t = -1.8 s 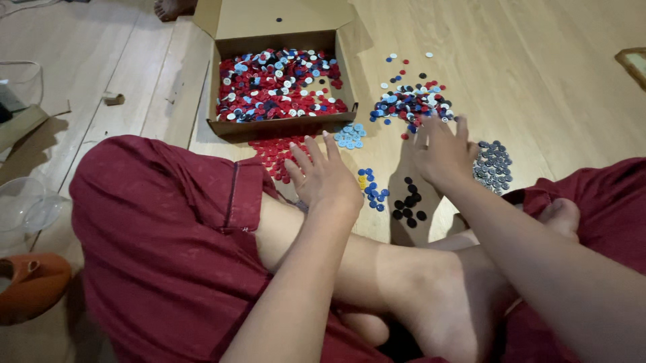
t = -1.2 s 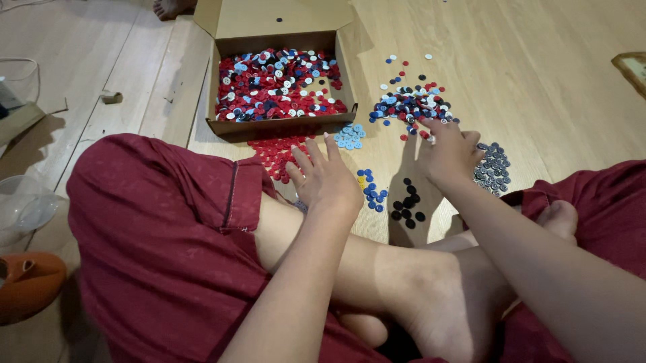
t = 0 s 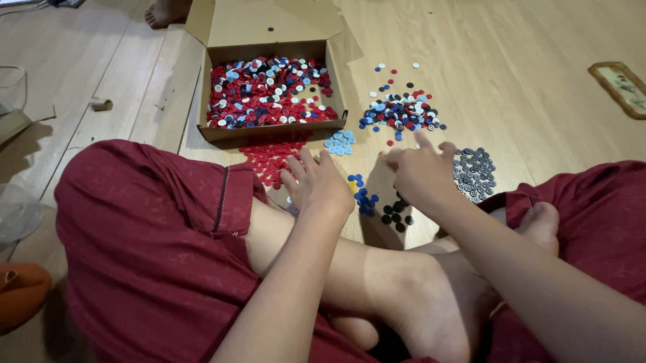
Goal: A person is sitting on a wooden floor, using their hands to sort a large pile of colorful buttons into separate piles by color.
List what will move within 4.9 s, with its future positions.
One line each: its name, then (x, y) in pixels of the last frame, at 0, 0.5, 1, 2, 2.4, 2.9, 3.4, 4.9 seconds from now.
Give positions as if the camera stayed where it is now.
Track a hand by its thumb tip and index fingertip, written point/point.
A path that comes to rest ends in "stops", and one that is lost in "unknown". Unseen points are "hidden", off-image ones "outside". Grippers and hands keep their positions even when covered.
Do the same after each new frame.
red button: (382, 154) (364, 158) (368, 161) hidden hidden hidden hidden hidden
white button: hidden hidden hidden hidden hidden (385, 154) (331, 188) hidden
left hand: (333, 191)/(321, 152) (344, 184)/(351, 160) (323, 191)/(317, 159) (321, 190)/(318, 161) (317, 182)/(315, 150) (308, 160)/(310, 138) (308, 160)/(317, 141) (341, 190)/(327, 161)
right hand: (403, 170)/(385, 164) (388, 169)/(362, 165) (399, 170)/(376, 167) (400, 169)/(404, 141) (397, 170)/(397, 150) (403, 167)/(389, 160) (355, 183)/(339, 192) (398, 164)/(389, 145)

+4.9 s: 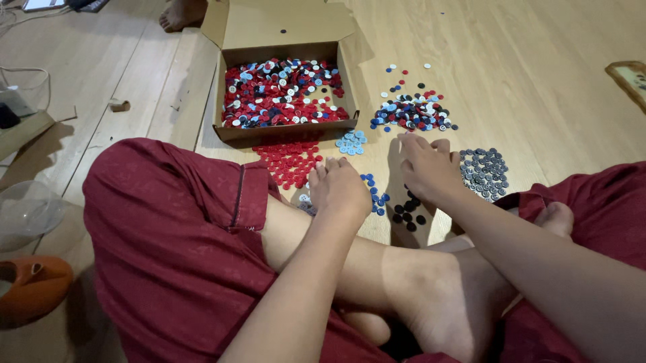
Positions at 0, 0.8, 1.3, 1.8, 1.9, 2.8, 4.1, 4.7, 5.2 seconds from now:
left hand: (353, 189)/(339, 161) (355, 180)/(329, 148) (359, 181)/(318, 140) (343, 169)/(305, 134) (345, 157)/(306, 131) (326, 185)/(314, 152) (369, 184)/(322, 141) (367, 174)/(324, 142) (362, 173)/(327, 145)
right hand: (410, 163)/(400, 145) (403, 165)/(377, 163) (390, 159)/(390, 133) (375, 145)/(377, 131) (370, 140)/(374, 131) (396, 173)/(390, 143) (369, 138)/(371, 124) (389, 155)/(381, 140) (414, 145)/(422, 117)

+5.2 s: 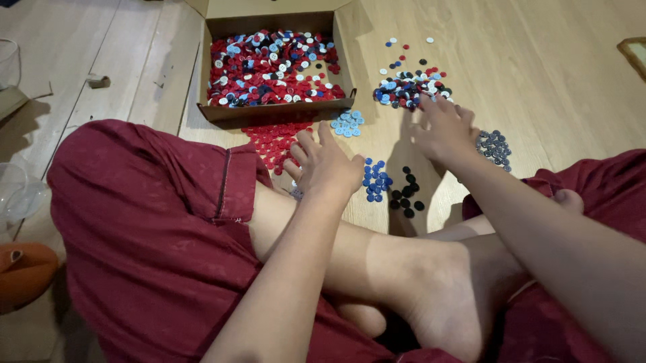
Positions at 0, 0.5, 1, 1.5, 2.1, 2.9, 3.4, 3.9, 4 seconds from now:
black button: hidden hidden hidden hidden hidden (406, 165) (406, 165) (421, 172) (419, 171)
left hand: (358, 157)/(321, 126) (355, 158)/(323, 128) (354, 159)/(324, 130) (326, 169)/(304, 138) (322, 153)/(303, 132) (318, 147)/(318, 129) (321, 148)/(324, 131) stops
right hand: (414, 126)/(424, 96) (397, 144)/(395, 121) (409, 146)/(400, 127) (382, 152)/(371, 144) (427, 146)/(423, 147) (434, 160)/(419, 161) (412, 153)/(430, 138) (425, 171)/(441, 135) (417, 170)/(434, 136)

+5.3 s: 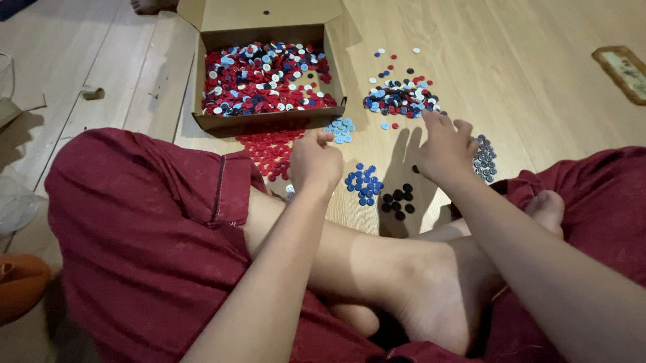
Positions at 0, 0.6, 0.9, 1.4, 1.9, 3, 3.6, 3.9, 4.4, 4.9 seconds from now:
light blue button: (385, 126) (385, 126) (385, 126) (385, 126) (385, 126) (350, 136) hidden hidden hidden hidden
left hand: (326, 155)/(334, 143) (336, 158)/(344, 150) (340, 159)/(347, 151) (333, 155)/(342, 147) (281, 148)/(272, 128) (310, 167)/(305, 148) (323, 181)/(318, 137) (336, 177)/(334, 133) (336, 178)/(331, 140) (340, 169)/(335, 142)
right hand: (423, 146)/(424, 115) (404, 133)/(412, 113) (400, 143)/(404, 124) (404, 149)/(400, 141) (356, 167)/(335, 162) (386, 156)/(358, 141) (404, 138)/(409, 120) (392, 142)/(394, 126) (388, 141)/(397, 125) (382, 163)/(370, 169)

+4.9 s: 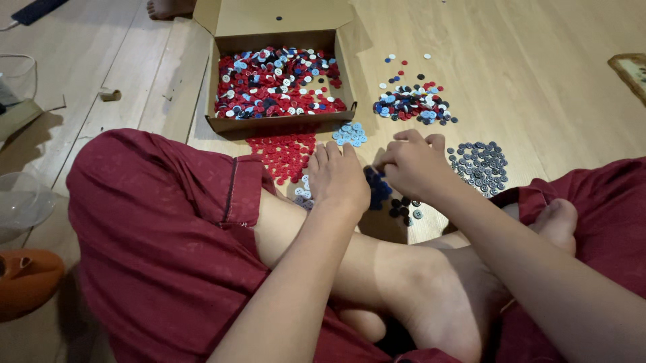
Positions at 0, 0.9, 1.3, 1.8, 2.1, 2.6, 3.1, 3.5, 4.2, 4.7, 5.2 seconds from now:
left hand: (349, 172)/(345, 145) (361, 176)/(351, 152) (357, 176)/(351, 154) (354, 170)/(342, 152) (345, 166)/(333, 153) (344, 193)/(358, 155) (319, 172)/(312, 144) (335, 174)/(342, 153) (336, 168)/(339, 150) (341, 164)/(344, 151) (365, 179)/(377, 151)
right hand: (392, 166)/(379, 173) (407, 145)/(403, 119) (405, 142)/(404, 121) (399, 156)/(390, 163) (372, 164)/(363, 166) (415, 140)/(407, 130) (398, 139)/(396, 113) (397, 140)/(398, 115) (396, 151)/(392, 147) (373, 175)/(365, 169) (411, 143)/(393, 134)

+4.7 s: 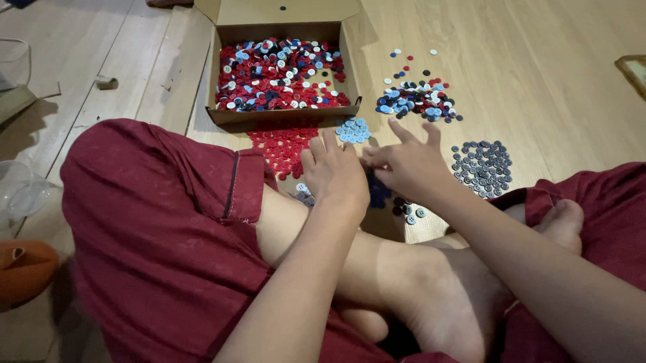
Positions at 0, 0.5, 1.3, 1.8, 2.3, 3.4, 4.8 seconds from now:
left hand: (345, 160)/(348, 147) (368, 176)/(381, 147) (334, 174)/(315, 134) (341, 159)/(333, 149) (353, 210)/(354, 190) (339, 183)/(333, 163) (365, 167)/(365, 152)
right hand: (376, 171)/(368, 165) (416, 140)/(398, 131) (417, 139)/(411, 126) (434, 136)/(432, 122) (429, 137)/(428, 121) (411, 146)/(406, 122) (401, 149)/(401, 129)

